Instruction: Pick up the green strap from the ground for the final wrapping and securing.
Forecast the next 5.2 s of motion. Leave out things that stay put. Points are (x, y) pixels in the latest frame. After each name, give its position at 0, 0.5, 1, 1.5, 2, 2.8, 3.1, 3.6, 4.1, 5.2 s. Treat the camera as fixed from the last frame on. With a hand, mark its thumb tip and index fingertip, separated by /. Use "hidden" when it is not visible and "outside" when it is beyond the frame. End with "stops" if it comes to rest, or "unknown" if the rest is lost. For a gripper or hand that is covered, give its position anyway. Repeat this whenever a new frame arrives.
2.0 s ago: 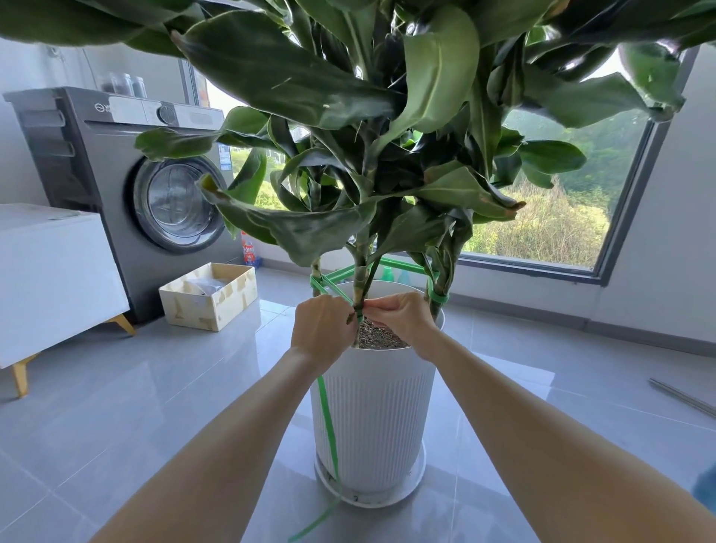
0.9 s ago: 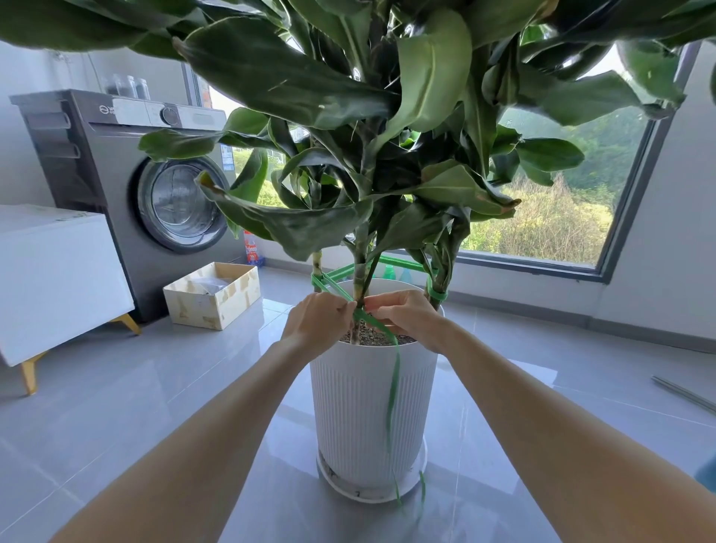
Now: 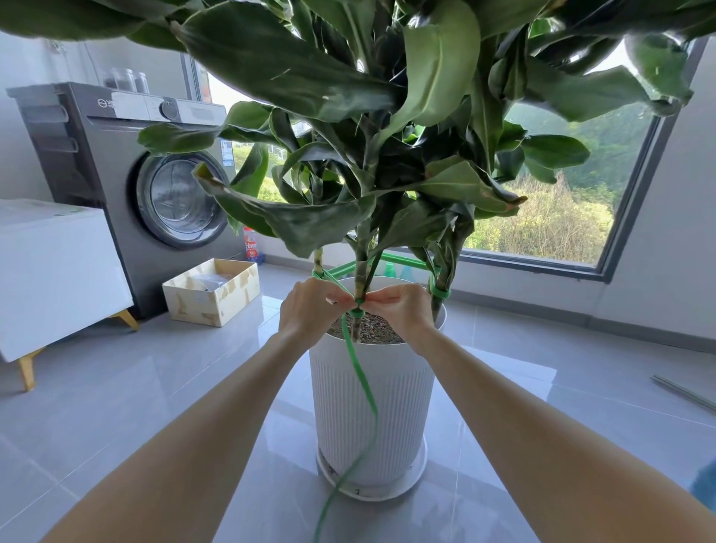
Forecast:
left hand: (354, 298)/(351, 295) (350, 298)/(355, 296) (350, 297)/(353, 297) (344, 298)/(348, 298) (348, 298)/(353, 295) (347, 295)/(352, 295) (345, 295)/(350, 296) (344, 296)/(344, 296) (328, 290)/(332, 286) (335, 301)/(329, 300)
right hand: (361, 306)/(366, 296) (366, 313)/(368, 304) (353, 329)/(346, 333) (364, 318)/(366, 311) (367, 318)/(368, 313) (377, 298)/(376, 306) (374, 300)/(374, 305) (368, 298)/(364, 295) (366, 300)/(360, 295) (365, 299)/(369, 288)

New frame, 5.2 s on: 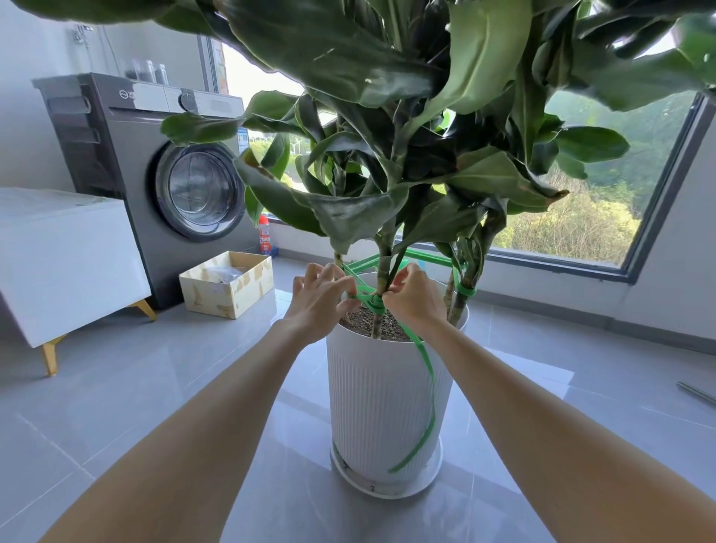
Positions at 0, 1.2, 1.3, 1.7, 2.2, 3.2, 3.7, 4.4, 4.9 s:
green plastic strap: (376, 305) (378, 305) (379, 306) (374, 305) (377, 310) (399, 312) (418, 309) (446, 305) (458, 302)
left hand: (358, 296)/(351, 295) (353, 351)/(354, 375) (357, 357)/(362, 379) (356, 377)/(362, 385) (282, 398)/(250, 399) (370, 301)/(378, 300) (379, 303)/(377, 293) (428, 295)/(440, 291) (447, 293)/(447, 288)
right hand: (388, 294)/(392, 284) (397, 314)/(386, 314) (392, 309)/(387, 314) (363, 316)/(358, 322) (373, 327)/(372, 329) (426, 321)/(430, 331) (473, 312)/(476, 324) (486, 316)/(469, 328) (483, 308)/(471, 314)

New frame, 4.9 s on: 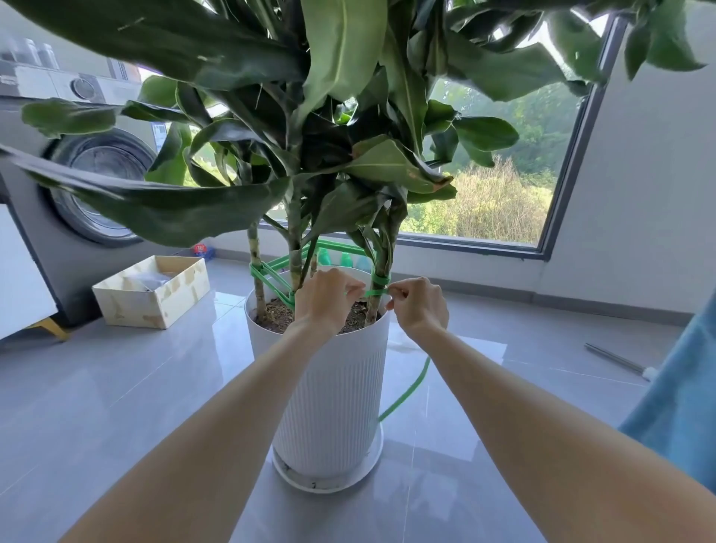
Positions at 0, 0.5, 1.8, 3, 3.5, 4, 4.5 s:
green plastic strap: (374, 292) (373, 292) (326, 298) (325, 299) (336, 298) (326, 298) (320, 297)
left hand: (361, 284)/(362, 279) (360, 285)/(362, 282) (269, 275)/(263, 301) (343, 252)/(330, 261) unknown
right hand: (398, 296)/(388, 303) (396, 289)/(385, 297) (374, 287)/(364, 284) (361, 286)/(353, 286) (358, 286)/(354, 282) (357, 282)/(354, 278) (368, 285)/(375, 283)

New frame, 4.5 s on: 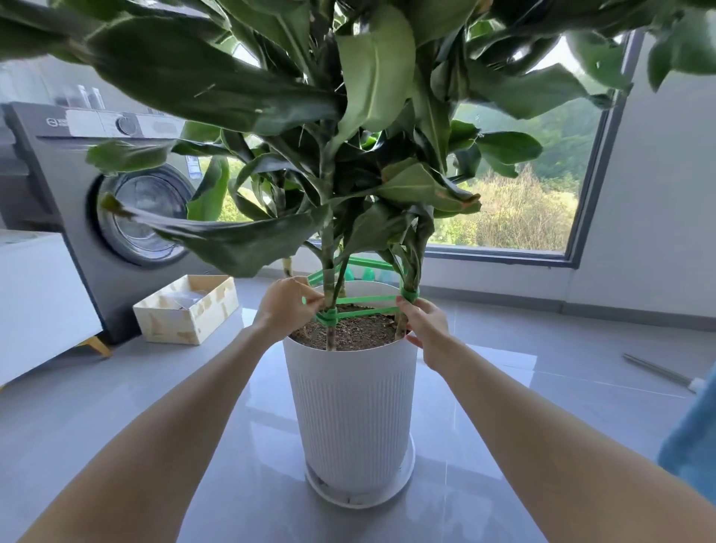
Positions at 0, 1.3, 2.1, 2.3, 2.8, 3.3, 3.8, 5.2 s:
green plastic strap: (352, 312) (348, 314) (331, 318) stops
left hand: (325, 299)/(327, 296) (328, 322)/(321, 328) (313, 336)/(307, 339) (324, 341)/(315, 340) (346, 339)/(333, 338) (351, 337)/(336, 336) (354, 331)/(334, 350) (318, 317)/(313, 316)
right hand: (398, 299)/(404, 297) (399, 300)/(402, 296) (388, 320)/(390, 325) (367, 336)/(363, 339) (347, 395)/(344, 381) (338, 378)/(349, 370) (361, 357)/(353, 372) (372, 324)/(370, 331)

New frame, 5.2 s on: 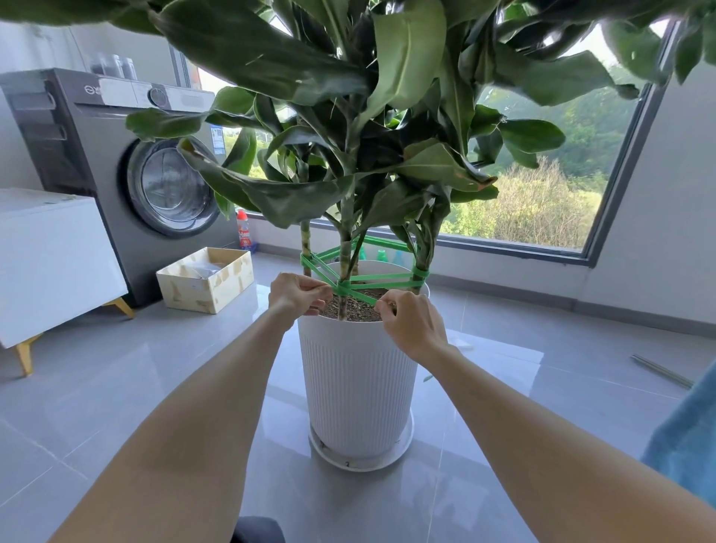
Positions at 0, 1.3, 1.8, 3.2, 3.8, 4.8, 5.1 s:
green plastic strap: (346, 288) (351, 287) (357, 287) (380, 282) (395, 281) stops
left hand: (331, 288)/(327, 287) (332, 276)/(336, 282) (322, 286)/(331, 265) (366, 285)/(359, 278) (382, 277)/(385, 272) stops
right hand: (383, 297)/(380, 304) (384, 298)/(380, 302) (413, 296)/(407, 311) (427, 281)/(428, 285) (424, 280)/(452, 290) (416, 286)/(416, 276) (415, 284)/(412, 275)

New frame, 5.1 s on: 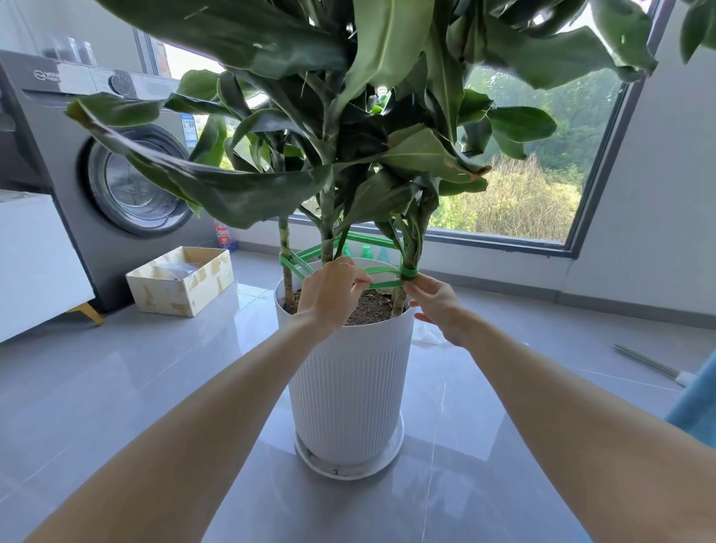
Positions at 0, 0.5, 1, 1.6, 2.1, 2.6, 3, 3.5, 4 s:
green plastic strap: (380, 284) (385, 283) (388, 283) (389, 282) (389, 282) (398, 280) (389, 283) stops
left hand: (366, 275)/(372, 274) (367, 271)/(370, 280) (375, 264)/(377, 267) (375, 272)/(377, 275) (379, 271)/(376, 275) (390, 268)/(385, 273) (359, 267)/(369, 273) (363, 272)/(370, 274) (366, 276)/(376, 279)
right hand: (403, 283)/(400, 274) (402, 281)/(400, 271) (405, 281)/(400, 273) (405, 283)/(402, 276) (406, 282)/(402, 270) (408, 281)/(401, 272) (407, 278)/(401, 272) (407, 278)/(405, 269) (422, 291)/(425, 289)

